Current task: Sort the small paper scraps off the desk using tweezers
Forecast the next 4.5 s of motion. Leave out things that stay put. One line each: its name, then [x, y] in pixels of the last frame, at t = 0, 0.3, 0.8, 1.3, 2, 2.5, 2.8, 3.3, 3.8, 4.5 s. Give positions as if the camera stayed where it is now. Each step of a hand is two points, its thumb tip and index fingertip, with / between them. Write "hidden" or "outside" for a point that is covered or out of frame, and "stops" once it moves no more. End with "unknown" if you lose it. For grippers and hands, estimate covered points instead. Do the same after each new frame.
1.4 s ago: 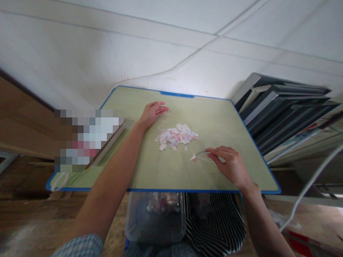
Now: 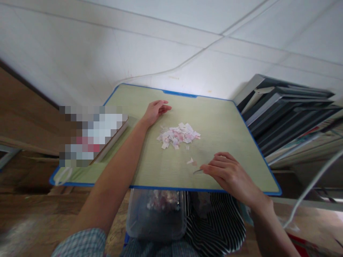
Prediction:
clear plastic protractor: [202, 171] [197, 160] [206, 177] [217, 186] [209, 142] [199, 154] [187, 164] [170, 178] [179, 183] [182, 197]
folded white paper scrap: [190, 161] [190, 162] [198, 175] [208, 188] [209, 191] [209, 191] [209, 191] hidden hidden hidden
pink paper scrap: [195, 163] [195, 163] [195, 163] [195, 163] [195, 163] [195, 163] [187, 173] [169, 185] hidden hidden
right hand: [205, 167]/[199, 169] [200, 159]/[196, 159] [214, 178]/[206, 178] [225, 185]/[218, 183] [213, 139]/[210, 137] [203, 149]/[198, 150] [191, 160]/[185, 159] [174, 173]/[169, 172] [183, 183]/[178, 182] [189, 201]/[181, 200]

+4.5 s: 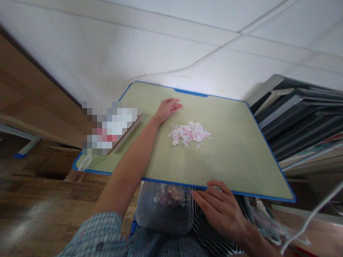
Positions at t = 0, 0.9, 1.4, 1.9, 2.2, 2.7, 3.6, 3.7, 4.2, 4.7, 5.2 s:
clear plastic protractor: [192, 193] [214, 187] [235, 195] [217, 137] [212, 132] [215, 158] [221, 160] [223, 160] [226, 164] [220, 169] [223, 164]
small bunch of white paper scraps: hidden hidden hidden hidden hidden [202, 166] [207, 159] [210, 158] [211, 160] [209, 163] [213, 153]
right hand: [200, 197]/[190, 196] [226, 191]/[217, 190] [243, 202]/[235, 199] [223, 137]/[218, 135] [216, 131]/[211, 131] [222, 158]/[216, 156] [226, 164]/[221, 162] [228, 163]/[223, 160] [231, 165]/[226, 163] stops

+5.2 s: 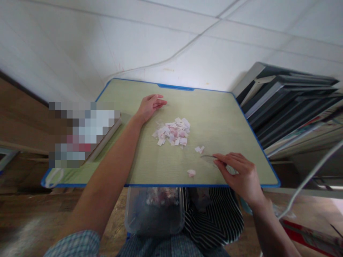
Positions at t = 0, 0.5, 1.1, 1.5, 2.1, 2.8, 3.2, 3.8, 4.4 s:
small bunch of white paper scraps: [199, 150] [199, 150] [199, 150] [199, 150] [197, 149] [196, 149] [195, 157] [196, 159] [197, 160]
right hand: [217, 160]/[210, 158] [210, 163]/[203, 161] [214, 160]/[207, 157] [215, 162]/[209, 159] [213, 159]/[206, 155] [212, 152]/[206, 148] [210, 154]/[204, 151] [209, 160]/[202, 158] [211, 161]/[204, 160]

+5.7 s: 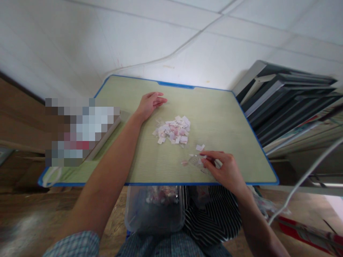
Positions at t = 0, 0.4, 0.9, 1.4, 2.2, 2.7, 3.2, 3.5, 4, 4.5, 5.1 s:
clear plastic protractor: [199, 162] [200, 160] [207, 159] [205, 159] [207, 152] [219, 153] [191, 165] [218, 141] [203, 163] [214, 181] [210, 156]
small bunch of white paper scraps: [199, 158] [200, 159] [202, 159] [204, 160] [206, 159] [206, 159] [206, 159] [206, 159] [203, 167] [209, 184] hidden
pink paper scrap: [185, 163] [184, 164] [184, 164] [184, 164] [184, 164] [184, 164] [181, 170] stops
pink paper scrap: hidden hidden hidden hidden hidden [198, 152] [189, 157] stops
right hand: [204, 159]/[198, 155] [203, 156]/[198, 153] [211, 156]/[205, 153] [210, 153]/[203, 152] [212, 150]/[206, 148] [223, 150]/[217, 149] [199, 161]/[191, 160] [222, 140]/[217, 139] [209, 160]/[202, 159] [222, 181]/[213, 180] [215, 154]/[210, 151]

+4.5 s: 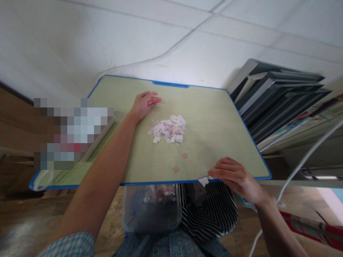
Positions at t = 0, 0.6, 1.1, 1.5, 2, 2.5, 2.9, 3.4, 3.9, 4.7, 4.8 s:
clear plastic protractor: [208, 178] [205, 154] [173, 165] [167, 173] [169, 178] [194, 144] [182, 152] [181, 147] [178, 149] [223, 181] [222, 178]
pink paper scrap: [175, 169] [175, 169] [171, 168] [166, 178] hidden hidden hidden hidden hidden hidden hidden
right hand: [216, 178]/[208, 177] [210, 152]/[205, 149] [178, 161]/[171, 160] [170, 169]/[164, 168] [173, 176]/[167, 176] [200, 143]/[193, 140] [188, 148]/[182, 147] [185, 147]/[178, 145] [182, 149]/[177, 149] [231, 181]/[223, 178] [231, 180]/[223, 176]

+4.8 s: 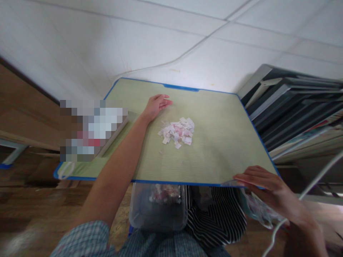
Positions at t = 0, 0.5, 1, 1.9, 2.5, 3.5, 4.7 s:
clear plastic protractor: [232, 183] [192, 156] [193, 146] [199, 157] [229, 187] [165, 162] [184, 158]
white paper scrap: hidden [187, 141] [188, 141] [189, 159] [223, 188] hidden hidden
right hand: [241, 186]/[233, 181] [197, 154]/[191, 151] [196, 146]/[189, 143] [205, 154]/[199, 155] [237, 185]/[231, 186] [167, 158]/[161, 156] [189, 155]/[181, 150]

